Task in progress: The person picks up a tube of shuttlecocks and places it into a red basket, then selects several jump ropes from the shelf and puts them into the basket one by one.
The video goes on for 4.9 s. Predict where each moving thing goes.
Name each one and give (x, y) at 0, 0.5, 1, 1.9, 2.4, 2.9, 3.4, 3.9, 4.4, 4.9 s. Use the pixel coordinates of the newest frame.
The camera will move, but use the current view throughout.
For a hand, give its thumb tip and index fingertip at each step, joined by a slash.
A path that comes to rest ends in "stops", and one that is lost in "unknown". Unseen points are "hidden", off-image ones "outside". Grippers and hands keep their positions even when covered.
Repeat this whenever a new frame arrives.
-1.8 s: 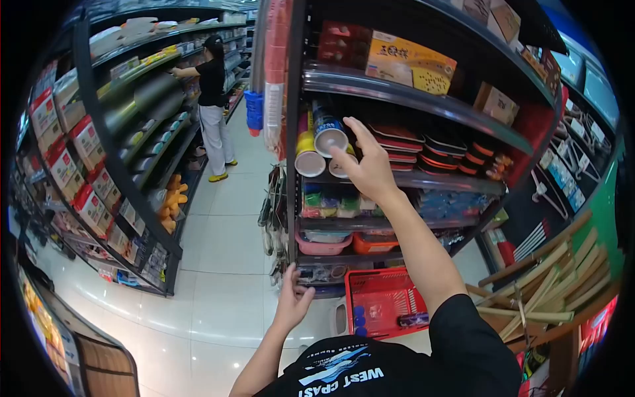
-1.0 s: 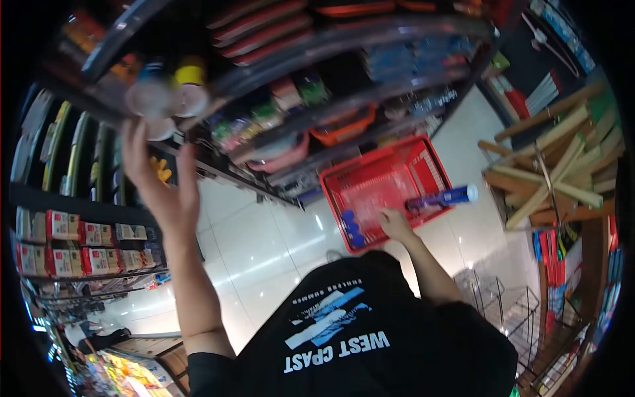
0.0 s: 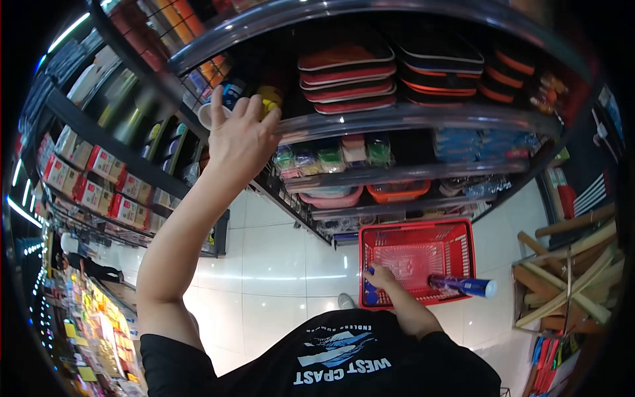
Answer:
clear tube of white balls with blue cap: (371, 271) (382, 259) (369, 192) (270, 87) (266, 85) (282, 80) (290, 80) (289, 84) stops
left hand: (273, 132)/(276, 112) (275, 138)/(269, 110) (274, 130)/(267, 112) (257, 131)/(252, 114) (259, 132)/(254, 114) (261, 134)/(257, 114) (259, 137)/(257, 116) (262, 161)/(266, 131) (266, 211)/(257, 187) (258, 220)/(248, 197)
right hand: (363, 274)/(371, 264) (373, 267)/(381, 261) (409, 246)/(411, 213) (278, 122)/(275, 95) (270, 111)/(279, 94) (300, 102)/(279, 66) (296, 111)/(299, 78) (297, 110)/(298, 79) (301, 117)/(313, 84) (305, 114)/(310, 86)

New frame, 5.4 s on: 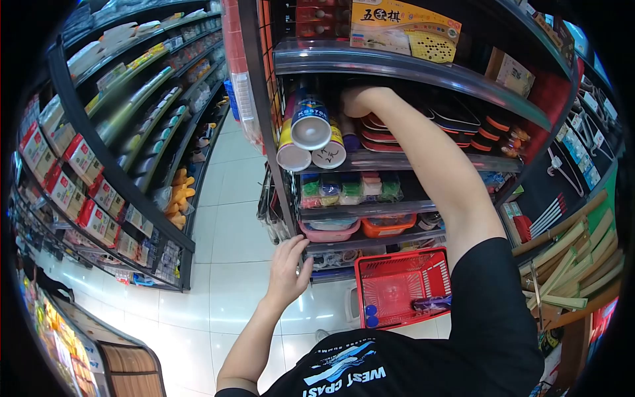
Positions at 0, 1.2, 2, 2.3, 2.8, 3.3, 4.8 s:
clear tube of white balls with blue cap: (371, 310) (371, 310) (370, 308) (377, 302) (408, 279) (423, 153) (346, 117)
left hand: (310, 262)/(306, 242) (325, 302)/(321, 290) (353, 332)/(349, 322) (360, 332)/(354, 323) (365, 321)/(361, 312) (351, 309)/(350, 298) (333, 318)/(332, 308)
right hand: (345, 119)/(348, 113) (407, 199)/(397, 192) (365, 313)/(367, 298) (372, 305)/(375, 299) (420, 291)/(417, 279) (450, 214)/(453, 168) (392, 183)/(389, 176)

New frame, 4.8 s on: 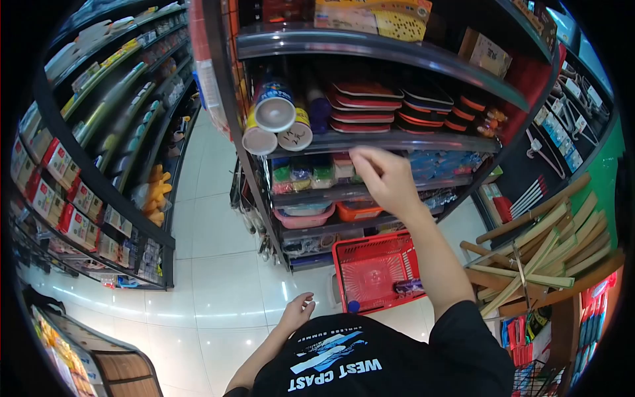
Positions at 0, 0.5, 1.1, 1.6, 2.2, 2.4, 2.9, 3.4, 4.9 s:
clear tube of white balls with blue cap: (353, 301) (353, 301) (360, 293) (399, 245) (361, 89) (326, 75) (318, 79) stops
purple and blue shuttlecock tube: (412, 287) (412, 287) (412, 287) (412, 287) (412, 287) (412, 287) (412, 287) (412, 287) (426, 279)
left hand: (313, 304)/(311, 295) (330, 317)/(327, 308) (336, 321)/(331, 314) (345, 307)/(340, 298) (329, 301)/(326, 291) (322, 303)/(320, 293) (315, 304)/(313, 296) (315, 305)/(314, 297) (338, 289)/(332, 279)
right hand: (360, 162)/(357, 154) (368, 292)/(369, 290) (353, 303)/(353, 300) (418, 270)/(412, 249) (386, 134)/(382, 89) (334, 100)/(329, 68) (319, 99)/(320, 74) (391, 130)/(386, 120) (438, 275)/(448, 265)

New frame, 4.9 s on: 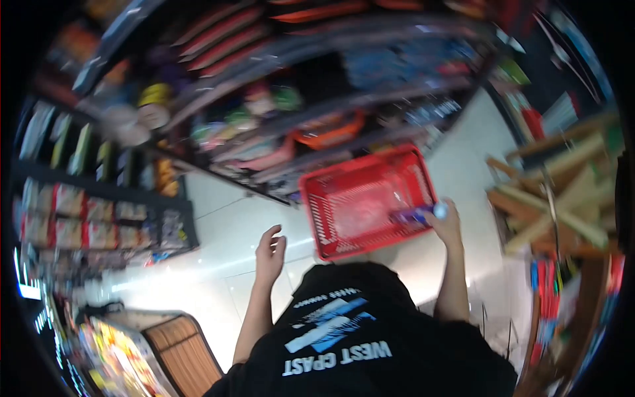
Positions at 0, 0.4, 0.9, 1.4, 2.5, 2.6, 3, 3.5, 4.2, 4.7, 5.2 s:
purple and blue shuttlecock tube: (419, 213) (412, 213) (378, 153) (130, 84) (120, 106) (123, 103) stops
blue and black shuttlecock tube: (119, 116) (119, 116) (120, 106) (112, 109) (108, 118) (106, 121) (105, 119) (106, 116) (109, 112) (108, 121) (108, 121)
left hand: (283, 239)/(278, 228) (163, 179)/(130, 170) (127, 115)/(94, 102) (122, 122)/(97, 113) (122, 132)/(90, 122) (120, 134)/(89, 123) (118, 131)/(92, 121) (123, 130)/(96, 117) (125, 123)/(108, 108) (217, 228)/(205, 215) (321, 291)/(318, 284)
right hand: (425, 214)/(444, 199) (418, 211)/(435, 188) (462, 251)/(524, 154) unknown

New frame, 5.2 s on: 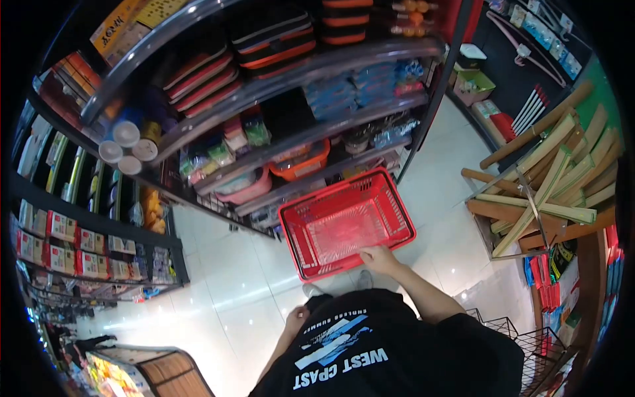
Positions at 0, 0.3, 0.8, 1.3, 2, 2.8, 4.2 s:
red shopping basket: (346, 224) (348, 224) (348, 224) (348, 224) (350, 224) (359, 218) (357, 218)
left hand: (307, 312)/(304, 307) (323, 297)/(321, 289) (352, 281)/(348, 281) (351, 258)/(355, 261) (363, 261)/(360, 272) (406, 243)/(399, 244) (410, 230)/(403, 230)
right hand: (363, 255)/(359, 253) (389, 268)/(386, 264) (412, 274)/(410, 273) (451, 238)/(449, 238) (441, 192)/(437, 191) (404, 63)/(410, 61) (415, 73)/(414, 69)

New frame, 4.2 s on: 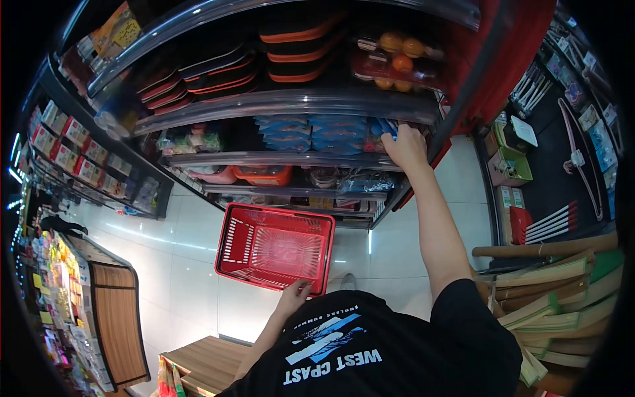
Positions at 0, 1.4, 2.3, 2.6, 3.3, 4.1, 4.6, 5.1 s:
light blue and white jump rope: (388, 130) (291, 260) (313, 259) stops
bagged navy and white jump rope with blue handles: hidden hidden hidden hidden (401, 132) (387, 135) (373, 218) (300, 268)
left hand: (310, 287)/(308, 282) (294, 265)/(297, 261) (311, 267)/(300, 259) (308, 267)/(299, 258) (299, 267)/(292, 257) (312, 279)/(306, 265) (299, 272)/(302, 264) (296, 274)/(300, 267)
right hand: (388, 135)/(397, 128) (303, 287)/(307, 270) (357, 291)/(359, 288) (361, 286)/(362, 284) (397, 131)/(415, 129) (393, 134)/(397, 134) (385, 248)/(390, 235) (313, 284)/(318, 273)

